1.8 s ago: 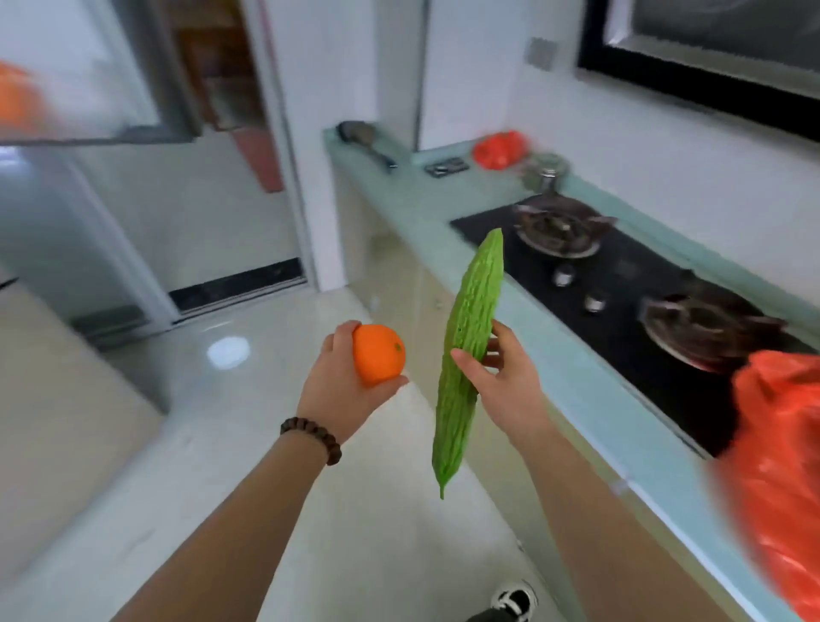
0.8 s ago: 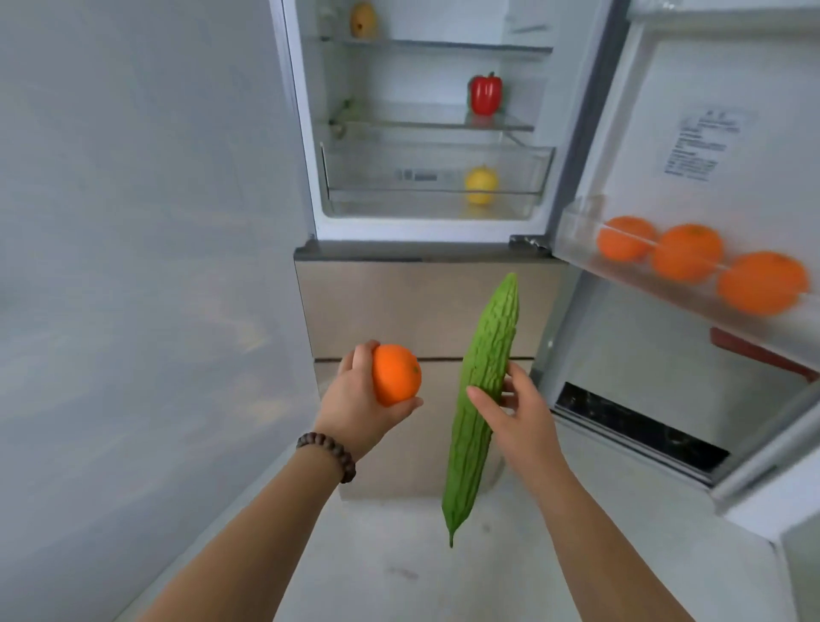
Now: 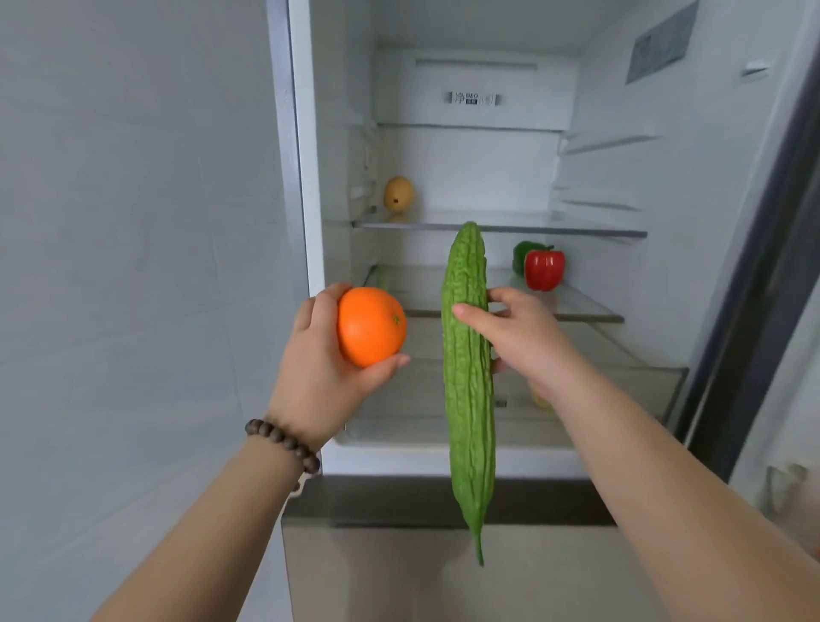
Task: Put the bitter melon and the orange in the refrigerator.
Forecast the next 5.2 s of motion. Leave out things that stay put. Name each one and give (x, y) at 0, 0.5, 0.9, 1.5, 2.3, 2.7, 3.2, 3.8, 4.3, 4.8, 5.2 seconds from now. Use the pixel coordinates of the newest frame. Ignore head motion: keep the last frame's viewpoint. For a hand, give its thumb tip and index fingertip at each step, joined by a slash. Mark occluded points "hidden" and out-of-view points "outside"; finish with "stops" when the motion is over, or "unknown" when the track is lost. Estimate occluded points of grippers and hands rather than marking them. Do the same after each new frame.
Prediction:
orange: (372, 326) (374, 292) (386, 302) (380, 314) (389, 315) (382, 318) (410, 315) (600, 352) outside outside outside
green bitter melon: (469, 382) (444, 362) (452, 374) (435, 312) (433, 287) (409, 275) (430, 278) stops
left hand: (407, 360)/(354, 285) (407, 324)/(361, 256) (421, 332)/(373, 268) (416, 342)/(367, 277) (425, 343)/(377, 279) (423, 346)/(370, 282) (447, 344)/(399, 279) (654, 398)/(597, 306) outside outside outside
right hand: (452, 303)/(464, 299) (419, 297)/(427, 296) (425, 298)/(434, 312) (414, 264)/(433, 280) (433, 316)/(418, 283) (411, 301)/(395, 276) (445, 301)/(425, 257) (636, 370)/(659, 323) outside unknown

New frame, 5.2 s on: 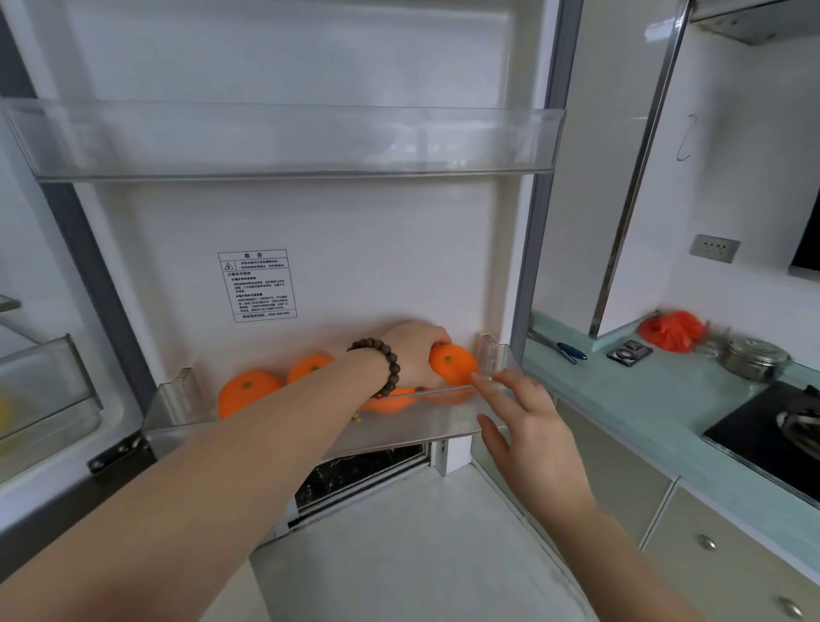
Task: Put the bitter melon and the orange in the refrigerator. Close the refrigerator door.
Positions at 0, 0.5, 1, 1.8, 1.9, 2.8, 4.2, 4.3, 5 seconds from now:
clear plastic crisper drawer: (41, 404) (41, 404) (41, 404) outside outside outside outside stops
upper refrigerator door: (301, 186) (301, 186) (301, 186) (301, 186) (301, 186) (301, 186) (301, 186) (301, 186) (390, 204)
left hand: (444, 379)/(448, 345) (429, 376)/(413, 326) (135, 430)/(112, 396) outside outside outside (178, 496)/(62, 485) (229, 505)/(121, 494) outside
right hand: (485, 420)/(475, 374) (481, 422)/(476, 374) (273, 437)/(267, 390) outside/(3, 368) outside outside (307, 425)/(303, 374) (373, 426)/(370, 371) (433, 507)/(419, 438)

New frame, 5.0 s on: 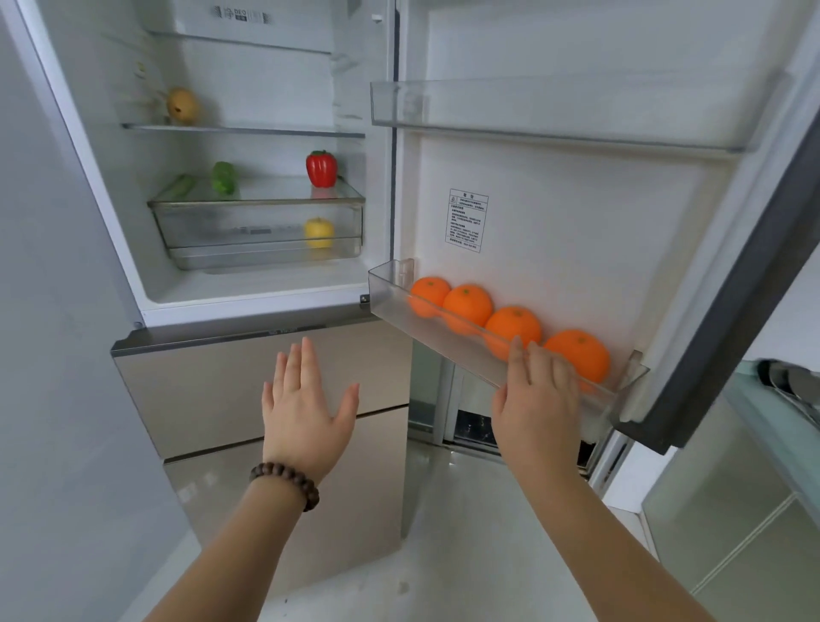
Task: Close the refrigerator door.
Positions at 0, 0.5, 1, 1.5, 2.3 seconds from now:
upper refrigerator door: (583, 167) (488, 164) (360, 155) (223, 169) (244, 152)
left hand: (351, 378)/(302, 335) (173, 392)/(144, 338) (21, 412)/(5, 357) outside outside
right hand: (510, 381)/(526, 343) (348, 419)/(380, 373) (142, 402)/(173, 342) (68, 399)/(62, 321) (73, 304)/(75, 269)

